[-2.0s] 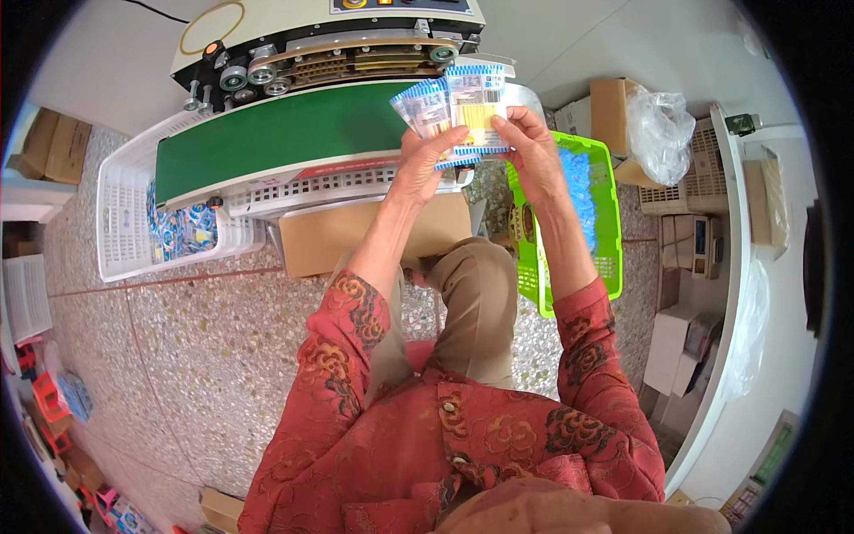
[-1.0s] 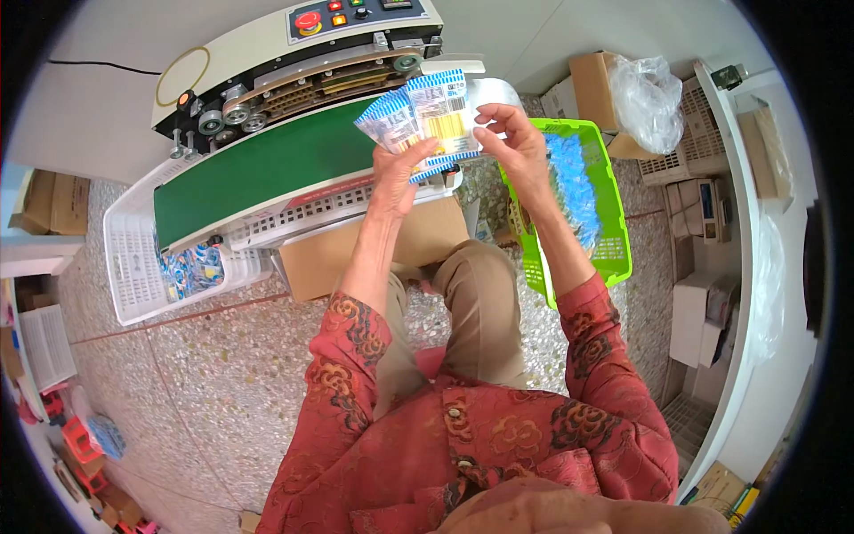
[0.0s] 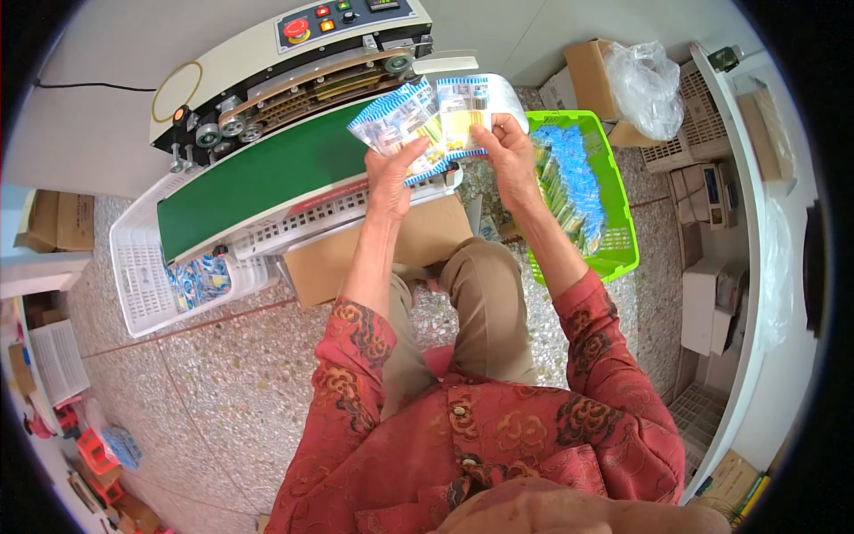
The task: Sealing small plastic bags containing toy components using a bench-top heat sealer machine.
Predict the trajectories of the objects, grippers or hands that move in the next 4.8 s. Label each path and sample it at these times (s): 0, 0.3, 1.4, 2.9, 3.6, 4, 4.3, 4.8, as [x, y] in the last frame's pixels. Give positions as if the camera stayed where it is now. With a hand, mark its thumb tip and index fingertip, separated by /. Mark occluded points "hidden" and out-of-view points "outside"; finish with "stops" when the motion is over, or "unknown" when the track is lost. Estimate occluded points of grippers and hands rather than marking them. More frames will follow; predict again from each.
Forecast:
bunch of blue-striped plastic bags: [400, 129] [403, 136] [409, 140] [383, 139] stops
blue-striped bag of yellow parts: [463, 116] [463, 121] [378, 95] [188, 182] hidden hidden hidden hidden
blue-striped bag of yellow parts: hidden hidden [424, 144] [377, 94] [272, 139] stops
blue-striped bag of yellow parts: hidden hidden hidden hidden [398, 141] [407, 133] [411, 130] [432, 122]
left hand: [426, 143]/[410, 120] [424, 152]/[408, 127] [417, 156]/[406, 132] [404, 144]/[390, 129] [397, 129]/[390, 121] [402, 137]/[392, 119] stops
right hand: [473, 132]/[474, 126] [466, 144]/[463, 134] [406, 93]/[403, 92] [407, 92]/[408, 88] [418, 153]/[427, 144] [433, 131]/[440, 120] [426, 140]/[439, 126] [442, 127]/[444, 119]

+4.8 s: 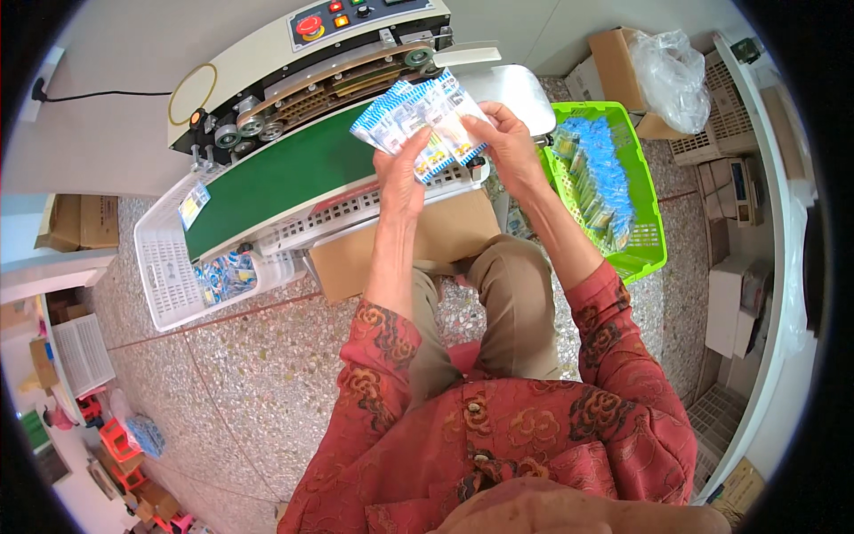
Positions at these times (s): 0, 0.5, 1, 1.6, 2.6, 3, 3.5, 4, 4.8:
blue-striped bag of yellow parts: [455, 117] [473, 77] [433, 83] [334, 118] [334, 118] [334, 118] hidden hidden hidden
blue-striped bag of yellow parts: hidden hidden hidden [440, 117] [423, 85] [351, 106] [351, 106] [351, 106] hidden
blue-striped bag of pink parts: hidden hidden hidden hidden hidden [411, 140] [416, 131] [440, 122] [454, 77]
right hand: [466, 122]/[468, 114] [477, 84]/[476, 84] [434, 86]/[434, 87] [456, 115]/[455, 116] [425, 84]/[430, 79] [442, 122]/[447, 107] [433, 152]/[441, 135] [447, 137]/[449, 129] [463, 83]/[465, 80]

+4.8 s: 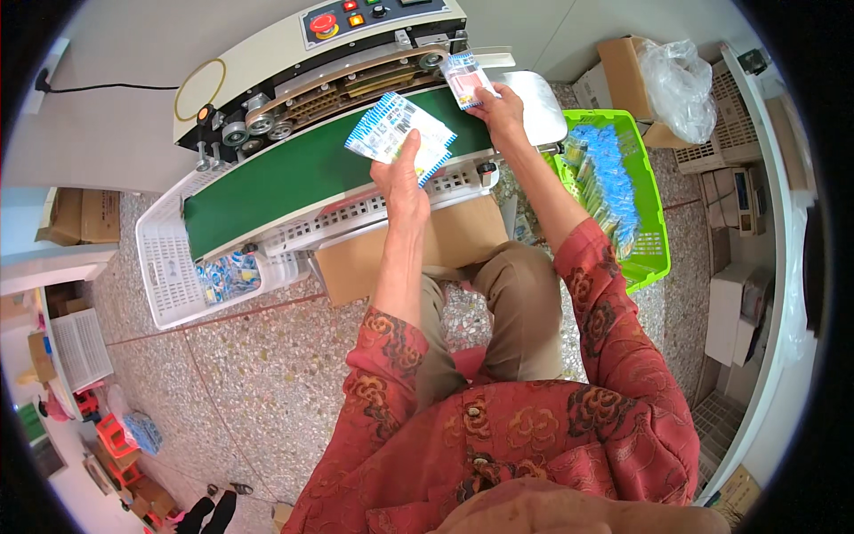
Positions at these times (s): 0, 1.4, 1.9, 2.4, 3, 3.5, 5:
blue-striped bag of pink parts: [467, 81] [282, 148] [282, 148] [282, 148] hidden hidden hidden
blue-striped bag of yellow-green parts: [416, 142] [428, 135] [451, 118] [488, 87] [446, 86] [360, 112] [360, 112]
blue-striped bag of yellow parts: hidden hidden hidden hidden [423, 138] [428, 132] [400, 95]
left hand: [413, 133]/[399, 122] [435, 134]/[419, 119] [431, 134]/[410, 117] [422, 134]/[408, 120] [423, 134]/[405, 120] [429, 135]/[411, 119] [421, 141]/[412, 130]
right hand: [475, 88]/[478, 85] [447, 144]/[453, 132] [467, 123]/[464, 119] [493, 98]/[487, 95] [449, 96]/[447, 93] [453, 120]/[446, 116] [434, 88]/[438, 82]

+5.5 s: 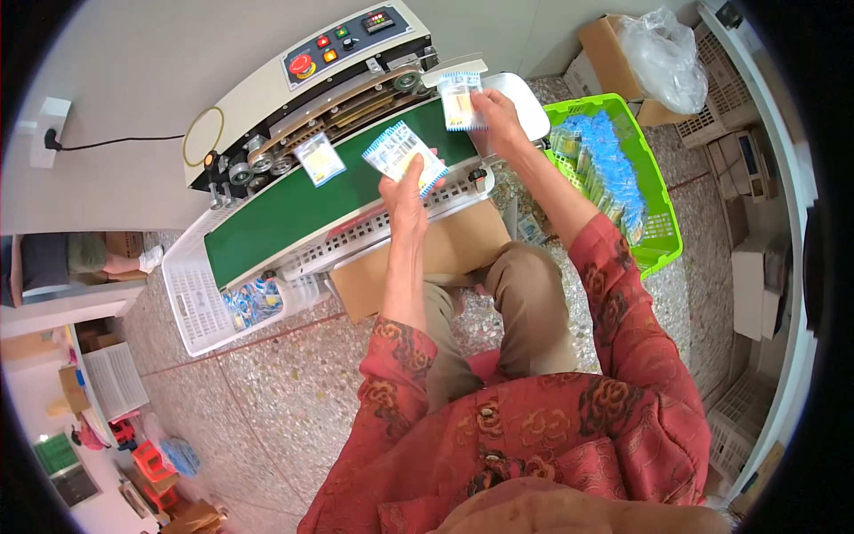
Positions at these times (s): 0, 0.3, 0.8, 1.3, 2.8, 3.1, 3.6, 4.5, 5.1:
blue-striped bag of yellow parts: [462, 101] [444, 94] [384, 122] [384, 122] hidden hidden hidden hidden hidden
blue-striped bag of yellow parts: hidden hidden [413, 165] [436, 135] [349, 141] [349, 141] [349, 141] hidden hidden
blue-striped bag of yellow parts: hidden hidden hidden [408, 160] [397, 164] [413, 154] [441, 95] [418, 155] [418, 155]
left hand: [418, 157]/[415, 147] [417, 156]/[414, 148] [406, 154]/[413, 146] [426, 155]/[424, 148] [406, 151]/[413, 143] [408, 153]/[412, 148] [404, 155]/[410, 149] [396, 160]/[397, 150] [400, 164]/[401, 154]
right hand: [463, 98]/[461, 100] [445, 95]/[445, 94] [415, 109]/[418, 103] [442, 133]/[439, 131] [425, 162]/[422, 165] [434, 162]/[430, 162] [460, 102]/[458, 103] [427, 151]/[427, 132] [637, 229]/[634, 213]

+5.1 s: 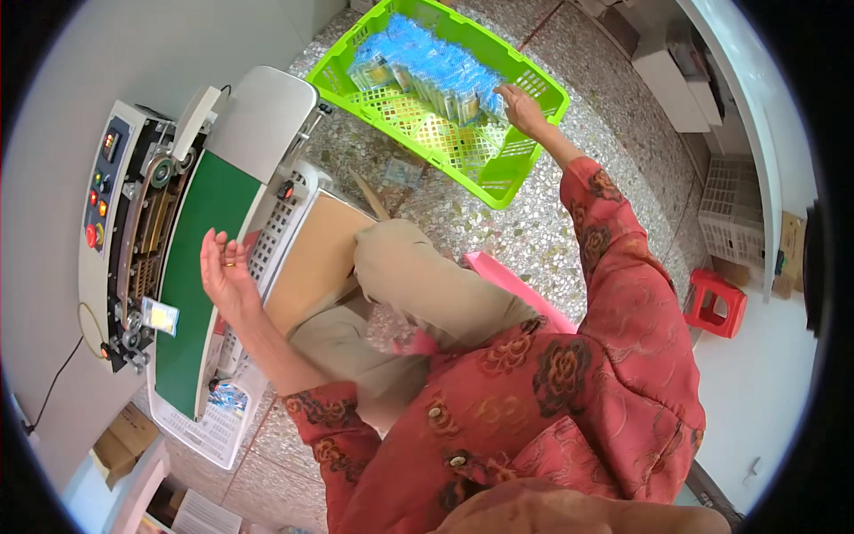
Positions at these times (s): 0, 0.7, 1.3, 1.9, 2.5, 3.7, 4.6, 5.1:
bunch of blue-striped bags with orange parts: hidden hidden [487, 103] [486, 104] [345, 186] [221, 206] [232, 201] [233, 198]
blue-striped bag of orange parts: hidden hidden hidden hidden hidden [219, 150] [253, 100] [208, 136]
left hand: [208, 247]/[208, 232] [213, 243]/[213, 231] [216, 247]/[217, 234] [306, 208]/[295, 187] [358, 194]/[341, 170] [232, 200]/[219, 184] [249, 194]/[234, 181] [250, 199]/[237, 182]
right hand: [505, 105]/[492, 91] [492, 110]/[480, 105] [492, 115]/[485, 109] [492, 99]/[489, 97] [330, 180]/[295, 168] [227, 161]/[223, 158] [252, 112]/[250, 113] [210, 151]/[215, 152]

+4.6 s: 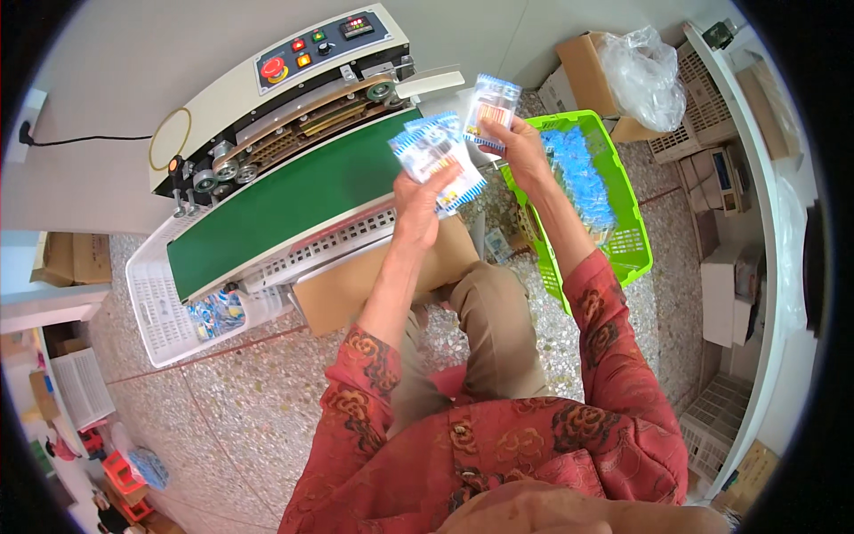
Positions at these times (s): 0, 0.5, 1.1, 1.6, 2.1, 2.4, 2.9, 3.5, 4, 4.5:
bunch of blue-striped bags with orange parts: [436, 163] [447, 162] [429, 153] [408, 152] [405, 157] [397, 159] [390, 158] [405, 156] [414, 158] [398, 162]
blue-striped bag of orange parts: [491, 112] [427, 101] [370, 129] [370, 129] [370, 129] [370, 129] [370, 129] hidden hidden hidden
blue-striped bag of orange parts: hidden hidden hidden [423, 155] [445, 125] [433, 104] [382, 113] [295, 164] stops
blue-striped bag of orange parts: hidden hidden hidden hidden hidden hidden hidden [412, 132] [428, 117] [450, 103]
left hand: [460, 170]/[447, 152] [464, 174]/[457, 155] [443, 164]/[432, 145] [429, 156]/[415, 142] [426, 160]/[410, 142] [413, 159]/[397, 146] [406, 157]/[391, 145] [423, 156]/[411, 140] [432, 160]/[423, 144] [413, 159]/[402, 146]
right hand: [486, 119]/[479, 118] [424, 113]/[420, 117] [410, 108]/[402, 113] [440, 169]/[445, 160] [453, 139]/[447, 138] [438, 112]/[435, 113] [399, 119]/[396, 118] [435, 134]/[432, 133] [452, 109]/[445, 109] [453, 114]/[442, 114]

